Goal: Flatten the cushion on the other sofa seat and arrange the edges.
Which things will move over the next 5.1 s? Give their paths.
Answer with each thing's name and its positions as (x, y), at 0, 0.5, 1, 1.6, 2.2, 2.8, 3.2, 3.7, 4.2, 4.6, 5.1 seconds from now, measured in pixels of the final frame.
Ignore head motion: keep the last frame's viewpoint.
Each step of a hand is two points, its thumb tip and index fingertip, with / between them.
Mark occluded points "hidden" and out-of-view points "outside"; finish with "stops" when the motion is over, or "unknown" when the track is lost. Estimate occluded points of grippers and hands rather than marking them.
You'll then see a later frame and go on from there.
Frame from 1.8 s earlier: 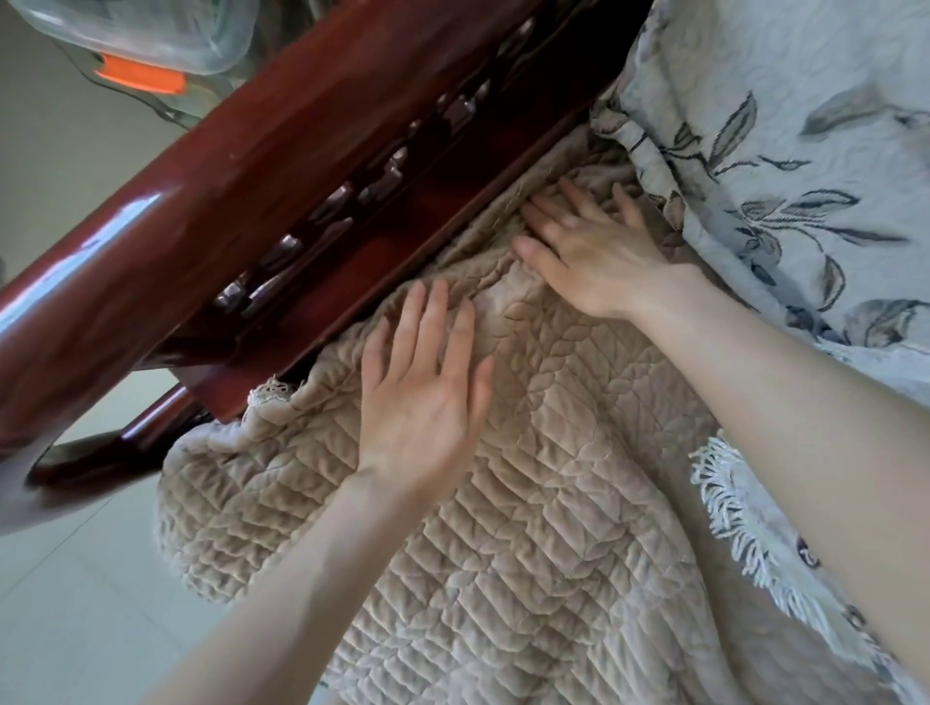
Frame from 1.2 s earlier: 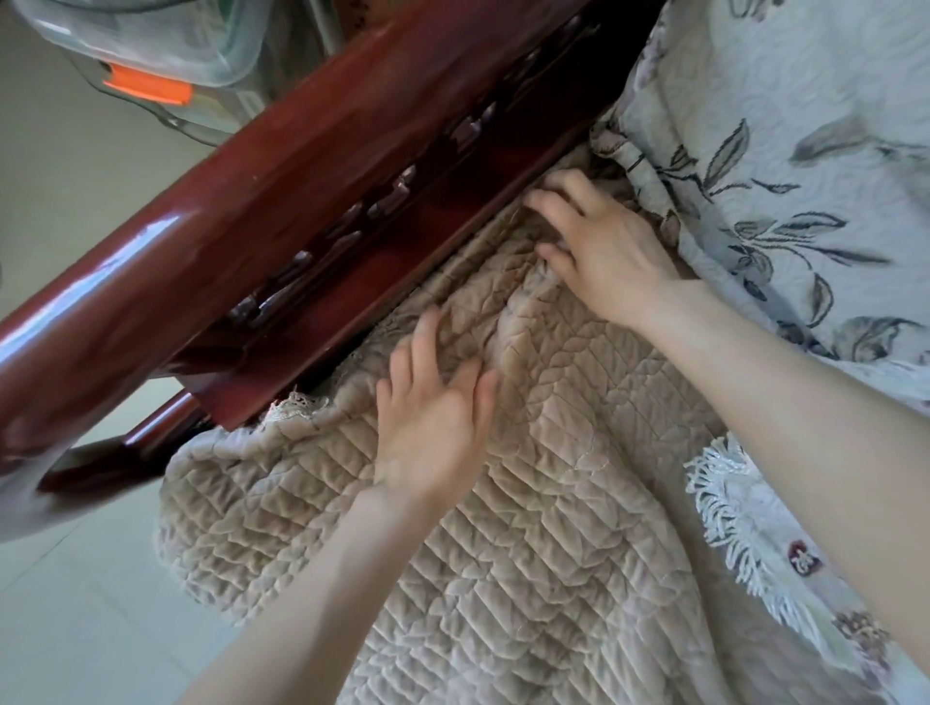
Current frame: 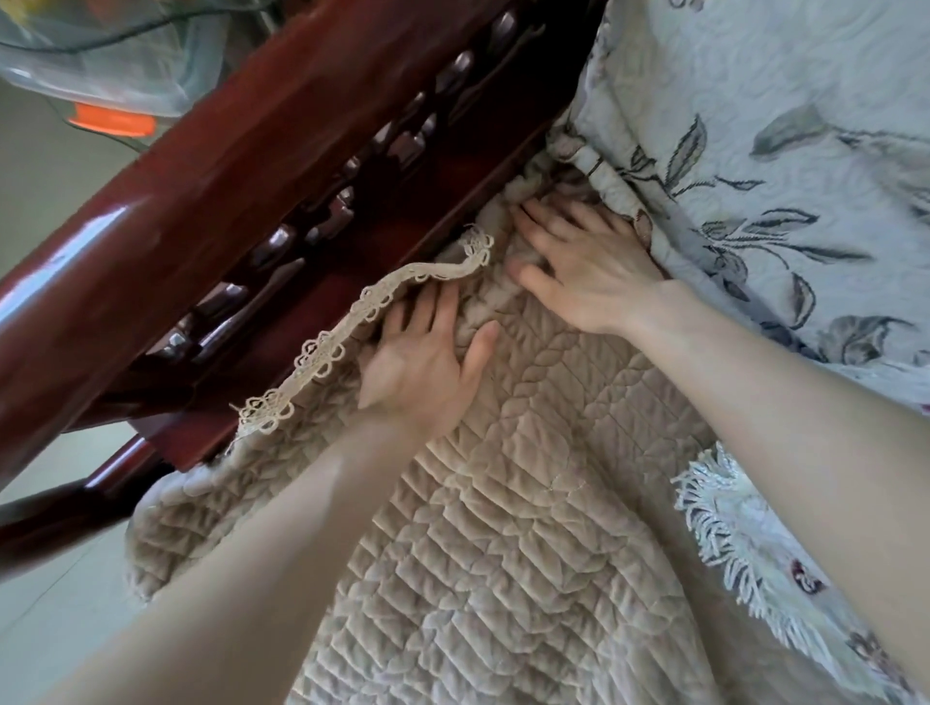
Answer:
beige quilted sofa seat cover: (516, 501) (523, 498) (523, 472) (511, 504) (489, 485) (491, 523) (496, 537) (477, 537) (469, 530) (483, 557) (499, 522)
left hand: (490, 321)/(449, 267) (512, 332)/(462, 259) (521, 314)/(450, 252) (483, 350)/(426, 281) (470, 366)/(398, 299) (426, 442)/(352, 351) (408, 506)/(321, 380) (365, 572)/(275, 436) (330, 557)/(249, 440) (380, 573)/(297, 461) (474, 484)/(383, 361)
right hand: (512, 255)/(511, 199) (496, 266)/(503, 208) (481, 259)/(493, 211) (472, 284)/(468, 231) (422, 312)/(436, 248) (370, 376)/(394, 299) (363, 439)/(373, 328) (337, 478)/(335, 354) (322, 494)/(325, 371) (369, 472)/(378, 341) (459, 356)/(461, 260)

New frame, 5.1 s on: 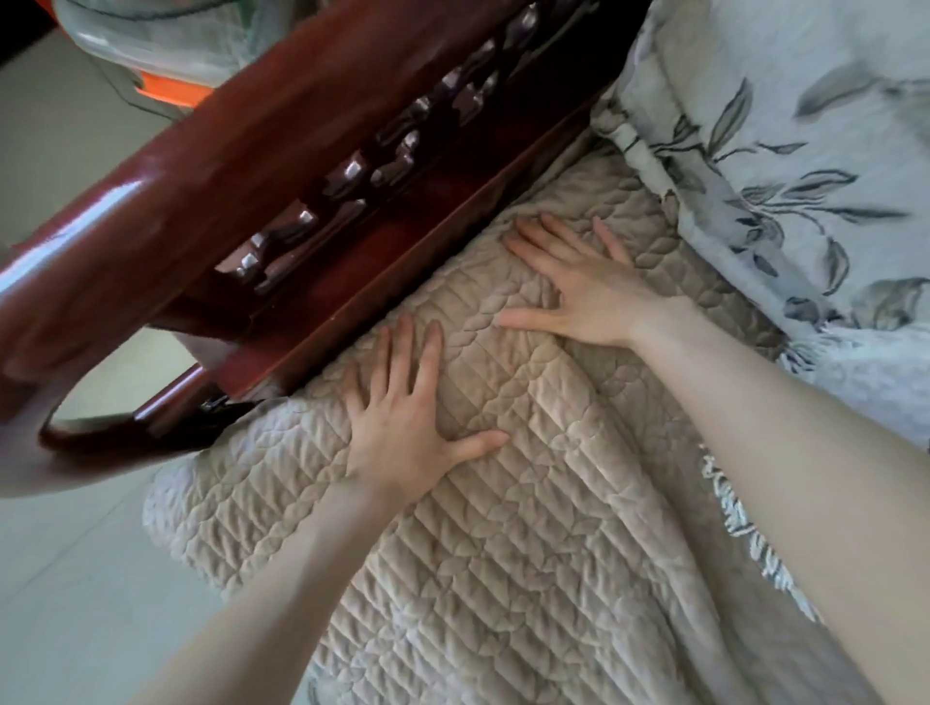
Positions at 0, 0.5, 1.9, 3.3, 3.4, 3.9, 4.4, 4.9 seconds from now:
beige quilted sofa seat cover: (530, 472) (527, 435) (536, 420) (546, 464) (560, 468) (583, 485) (575, 540) (583, 599)
left hand: (510, 431)/(425, 313) (546, 373)/(464, 256) (656, 200)/(599, 148) (595, 282)/(529, 200) (580, 329)/(521, 229) (536, 475)/(518, 382) (520, 572)/(517, 540) (518, 616)/(513, 581)
right hand: (499, 310)/(502, 225) (516, 264)/(530, 179) (539, 308)/(619, 247) (547, 343)/(627, 280) (564, 390)/(632, 326) (581, 495)/(646, 429) (574, 595)/(612, 532) (595, 655)/(645, 600)

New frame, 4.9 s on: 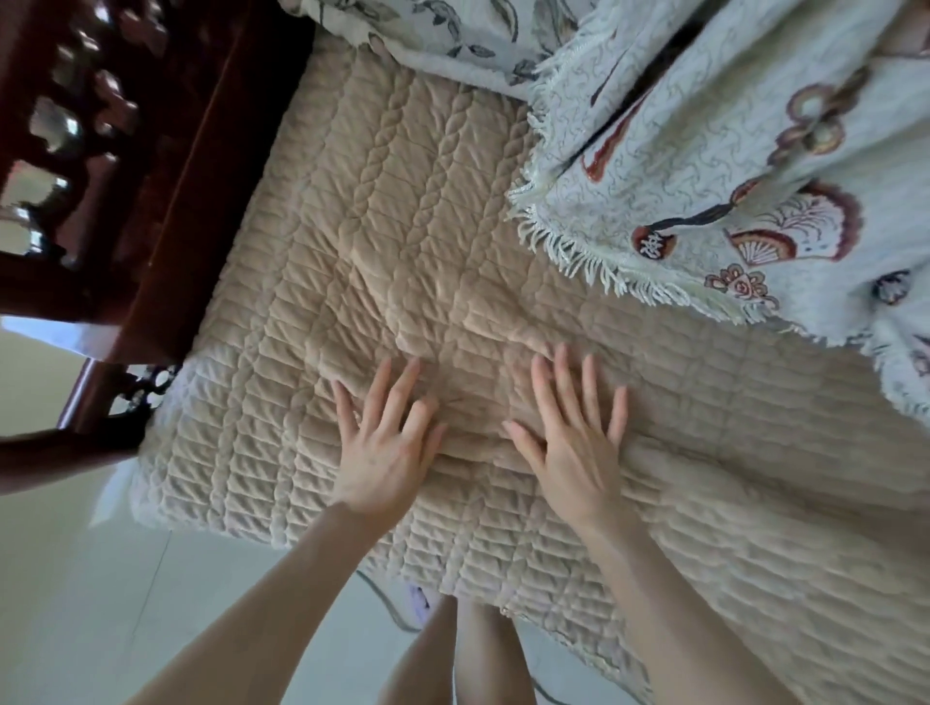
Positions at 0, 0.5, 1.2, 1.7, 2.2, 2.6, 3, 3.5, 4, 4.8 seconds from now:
beige quilted sofa seat cover: (487, 385) (562, 429) (625, 448) (694, 474) (734, 490) (805, 520) (854, 527) (899, 552) outside outside
left hand: (437, 419)/(427, 400) (534, 403)/(531, 359) (616, 364)/(608, 321) (676, 390)/(680, 347) (721, 335)/(705, 327) (815, 553)/(807, 492) (866, 601)/(869, 539) outside outside outside
right hand: (515, 419)/(541, 365) (654, 425)/(677, 375) (687, 389)/(701, 361) (770, 438)/(790, 406) (847, 379)/(829, 373) (879, 548)/(887, 501) outside outside outside outside

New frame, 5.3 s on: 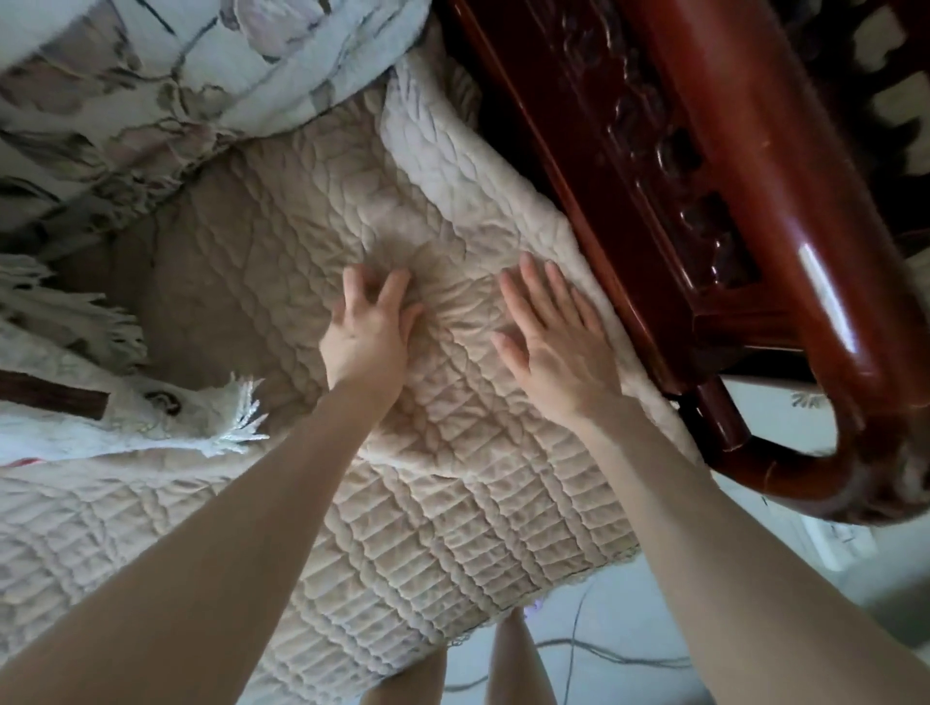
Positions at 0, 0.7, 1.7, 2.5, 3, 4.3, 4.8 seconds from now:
beige quilted sofa seat cover: (378, 436) (397, 392) (419, 395) (428, 397) (386, 385) (386, 408) (383, 406)
left hand: (414, 292)/(397, 268) (497, 159)/(442, 134) (489, 199)/(454, 177) (524, 158)/(518, 179) (556, 317)/(543, 286) (544, 405)/(541, 344) (518, 405)/(511, 345)
right hand: (497, 327)/(511, 264) (509, 299)/(546, 221) (505, 316)/(528, 310) (643, 367)/(658, 357) (622, 406)/(636, 414) (598, 426)/(626, 383) (585, 425)/(622, 373)

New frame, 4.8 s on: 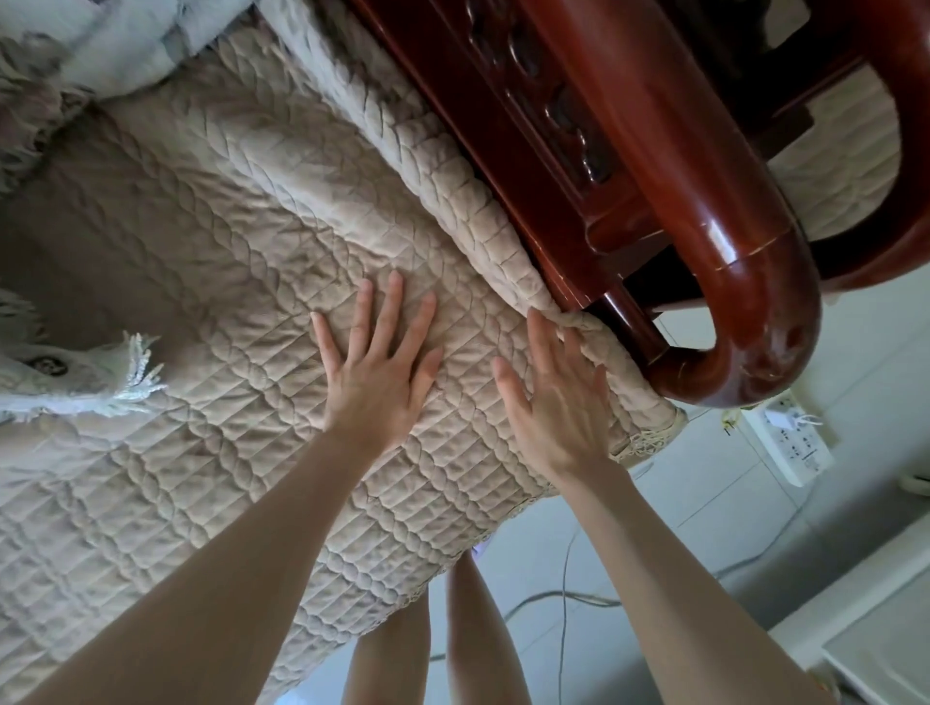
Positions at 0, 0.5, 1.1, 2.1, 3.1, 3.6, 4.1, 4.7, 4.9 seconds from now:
beige quilted sofa seat cover: (291, 363) (291, 369) (265, 353) (246, 359) (244, 348) (243, 336) (222, 327) (216, 320) (248, 332)
left hand: (437, 347)/(424, 289) (450, 354)/(424, 288) (434, 366)/(377, 281) (405, 347)/(328, 262) (377, 272)/(291, 183) (378, 268)/(288, 181) (362, 250)/(266, 163) (357, 234)/(257, 148) (333, 187)/(217, 104)
right hand: (500, 355)/(537, 300) (496, 297)/(519, 298) (432, 299)/(493, 254) (385, 249)/(453, 197) (326, 191)/(385, 122) (343, 159)/(400, 132) (293, 159)/(363, 96) (292, 115)/(359, 73) (246, 100)/(283, 4)

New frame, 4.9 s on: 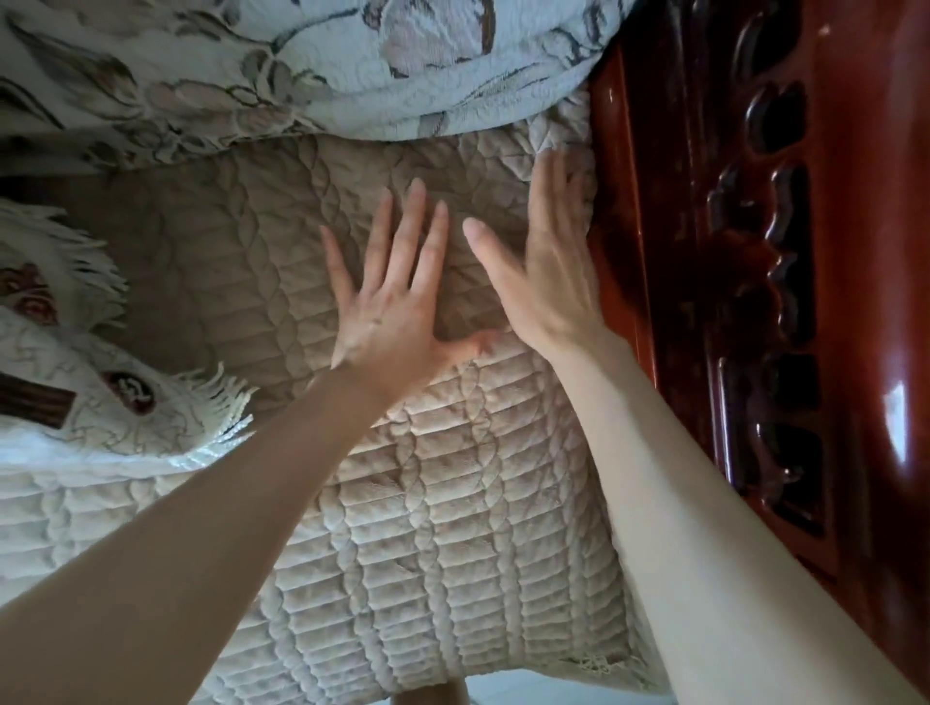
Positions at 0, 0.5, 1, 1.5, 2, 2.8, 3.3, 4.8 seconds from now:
beige quilted sofa seat cover: (349, 436) (384, 428) (378, 419) (385, 414) (331, 419) (328, 410) (336, 436) (358, 509)
left hand: (503, 334)/(434, 195) (504, 322)/(437, 191) (503, 321)/(434, 191) (509, 320)/(436, 187) (503, 428)/(447, 330) (507, 516)/(460, 411) (513, 573)/(464, 474) (519, 634)/(475, 541)
right hand: (471, 218)/(552, 143) (483, 175)/(538, 139) (455, 183)/(558, 102) (452, 158)/(547, 110) (489, 319)/(563, 270) (519, 387)/(575, 343) (514, 493)/(583, 427) (531, 571)/(609, 509)

